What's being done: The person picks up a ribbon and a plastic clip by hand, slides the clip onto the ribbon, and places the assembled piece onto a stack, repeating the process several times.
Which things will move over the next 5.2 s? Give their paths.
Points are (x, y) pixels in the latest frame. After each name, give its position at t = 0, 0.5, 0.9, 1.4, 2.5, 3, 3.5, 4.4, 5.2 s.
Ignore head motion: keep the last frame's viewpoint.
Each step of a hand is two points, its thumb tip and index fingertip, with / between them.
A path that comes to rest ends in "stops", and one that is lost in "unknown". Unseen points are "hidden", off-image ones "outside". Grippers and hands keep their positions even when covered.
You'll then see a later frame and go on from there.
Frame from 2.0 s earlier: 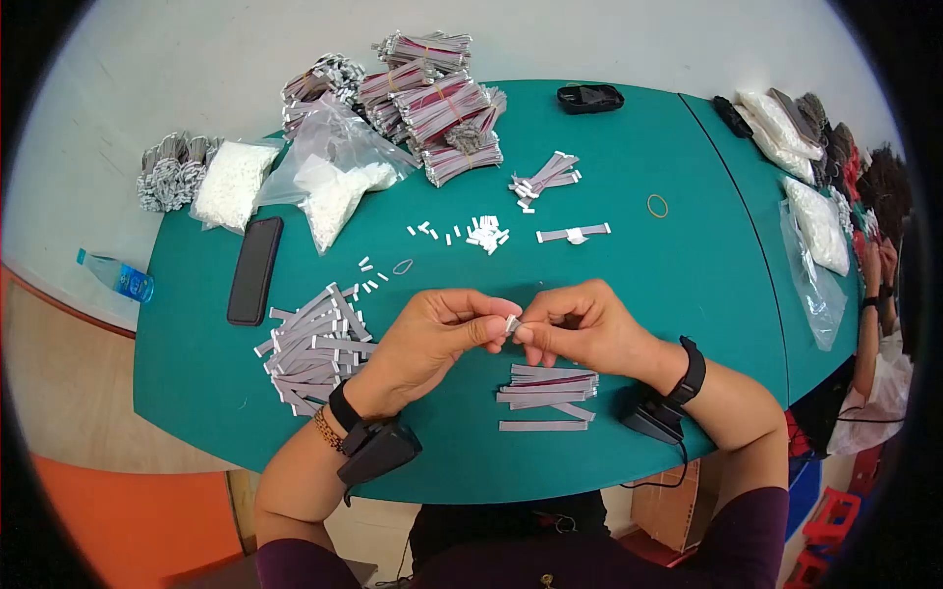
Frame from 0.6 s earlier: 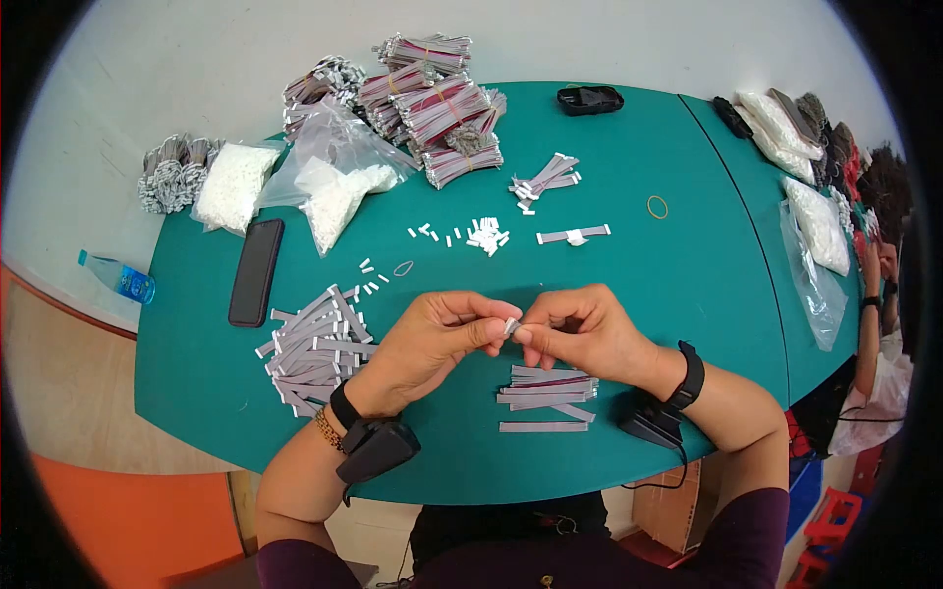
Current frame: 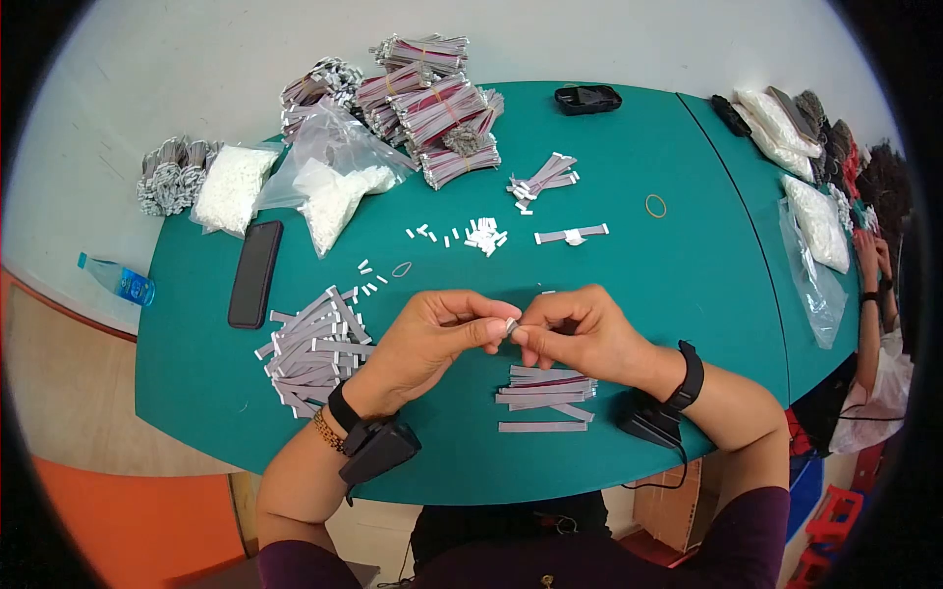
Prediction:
grey ribbon cable: (533, 339) (541, 348) (548, 355) (547, 354) (534, 332) (532, 326) (531, 324) (536, 335) (422, 310)
small white plastic clip: (510, 325) (510, 326) (512, 327) (511, 324) (511, 324) (510, 319) (507, 316) (509, 321) (366, 305)
left hand: (498, 329)/(513, 314) (501, 329)/(514, 316) (503, 330)/(516, 318) (503, 327)/(516, 316) (505, 329)/(514, 316) (503, 322)/(511, 310) (500, 324)/(509, 304) (503, 333)/(511, 315) (365, 311)/(363, 292)
right hand: (520, 334)/(526, 351) (519, 335)/(525, 353) (522, 337)/(520, 353) (520, 332)/(522, 349) (520, 324)/(526, 338) (520, 322)/(522, 334) (524, 324)/(522, 338) (521, 327)/(521, 348) (547, 339)/(554, 337)

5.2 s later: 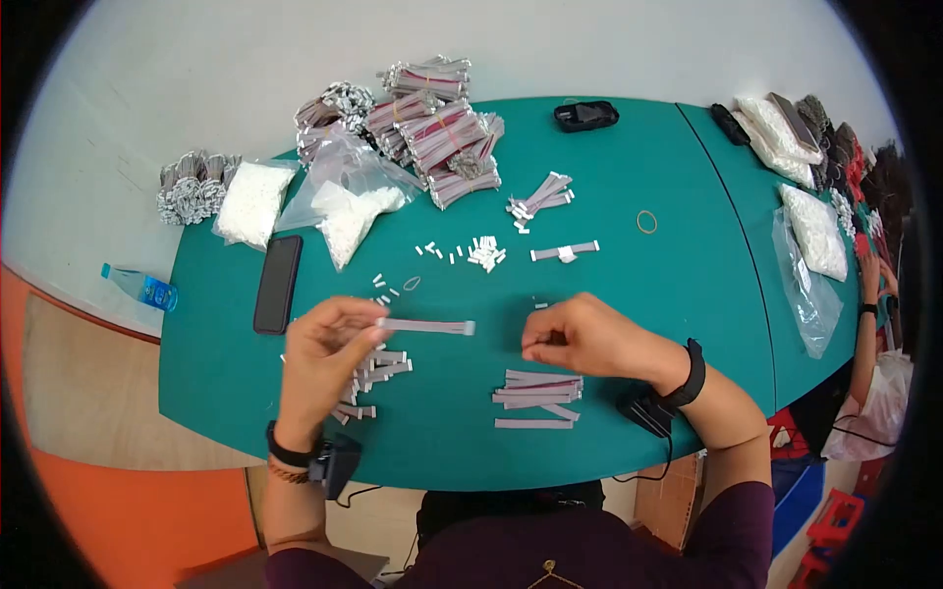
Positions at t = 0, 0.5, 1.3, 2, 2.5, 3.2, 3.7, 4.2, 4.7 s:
grey ribbon cable: (427, 327) (334, 362) hidden hidden hidden (369, 346) stops
small white plastic clip: (382, 322) (299, 360) hidden hidden hidden (335, 341) stops
grey ribbon cable: (542, 375) (542, 375) (537, 370) (574, 315) (557, 291) (529, 315) (533, 325) stops
left hand: (381, 328)/(379, 312) (292, 359)/(291, 352) (474, 275)/(477, 262) (538, 310)/(535, 297) (511, 294)/(516, 287) (505, 306)/(505, 293) (508, 310)/(512, 303) stops
right hand: (534, 349)/(540, 348) (534, 381)/(537, 369) (554, 361)/(548, 354) (574, 317)/(581, 311) (557, 289)/(556, 283) (524, 313)/(521, 316) stops

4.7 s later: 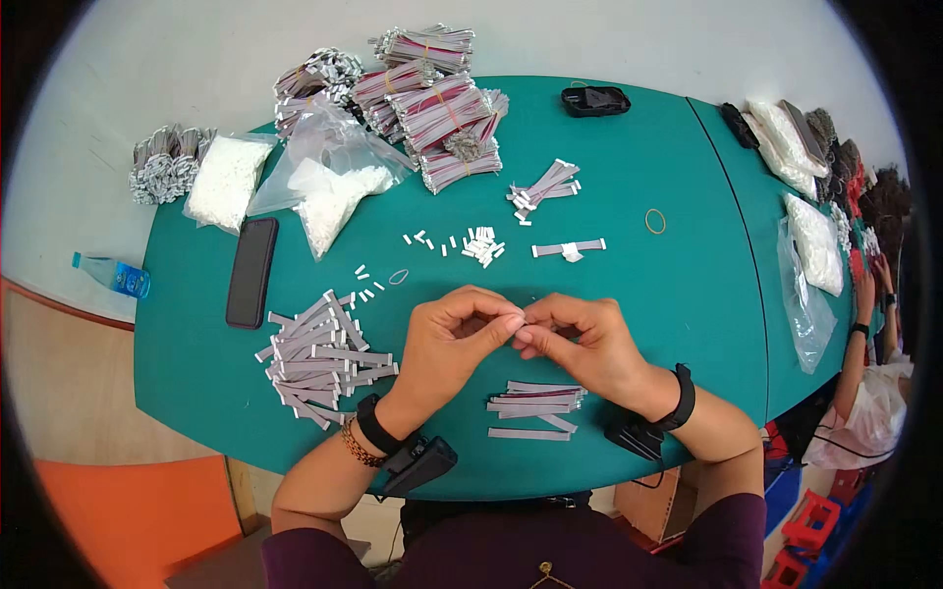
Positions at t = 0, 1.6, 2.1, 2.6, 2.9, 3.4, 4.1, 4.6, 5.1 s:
grey ribbon cable: (538, 333) hidden (549, 338) (545, 346) (543, 349) (540, 355) stops
small white plastic clip: hidden (504, 306) (506, 307) (497, 316) (500, 321) (507, 329) stops
left hand: (514, 320)/(517, 314) (498, 309)/(510, 300) (499, 309)/(513, 298) (495, 300)/(506, 311) (501, 302)/(506, 313) (509, 310)/(512, 322) stops

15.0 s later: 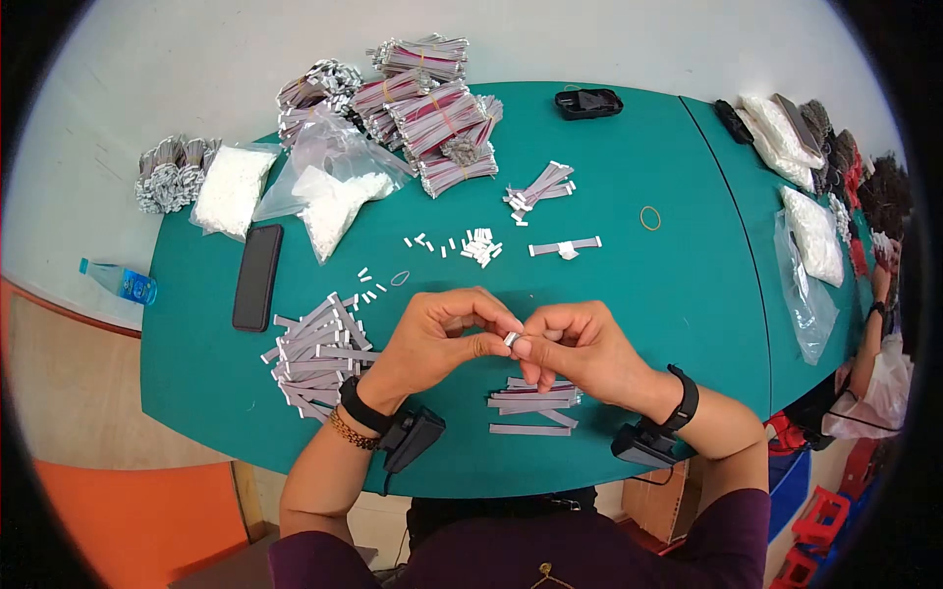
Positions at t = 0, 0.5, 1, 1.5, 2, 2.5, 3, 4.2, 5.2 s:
grey ribbon cable: (536, 358) (532, 338) (540, 298) (535, 357) (529, 359) (569, 320) (573, 324) (565, 327) (534, 346)
small white plastic clip: (510, 339) (505, 321) (520, 337) (551, 400) (544, 394) (583, 360) (588, 361) (582, 365) hidden
left hand: (506, 345)/(514, 328) (498, 330)/(501, 308) (526, 356)/(518, 327) (518, 333)/(523, 316) (514, 328)/(517, 322) (481, 279)/(480, 268) (488, 273)/(478, 270) (488, 271)/(483, 268) (495, 329)/(509, 312)
right hand: (519, 342)/(522, 363) (523, 327)/(526, 343) (564, 271)/(560, 277) (533, 339)/(526, 341) (523, 342)/(516, 346) (556, 291)/(548, 307) (561, 293)/(553, 311) (551, 300)/(546, 316) (524, 337)/(520, 349)

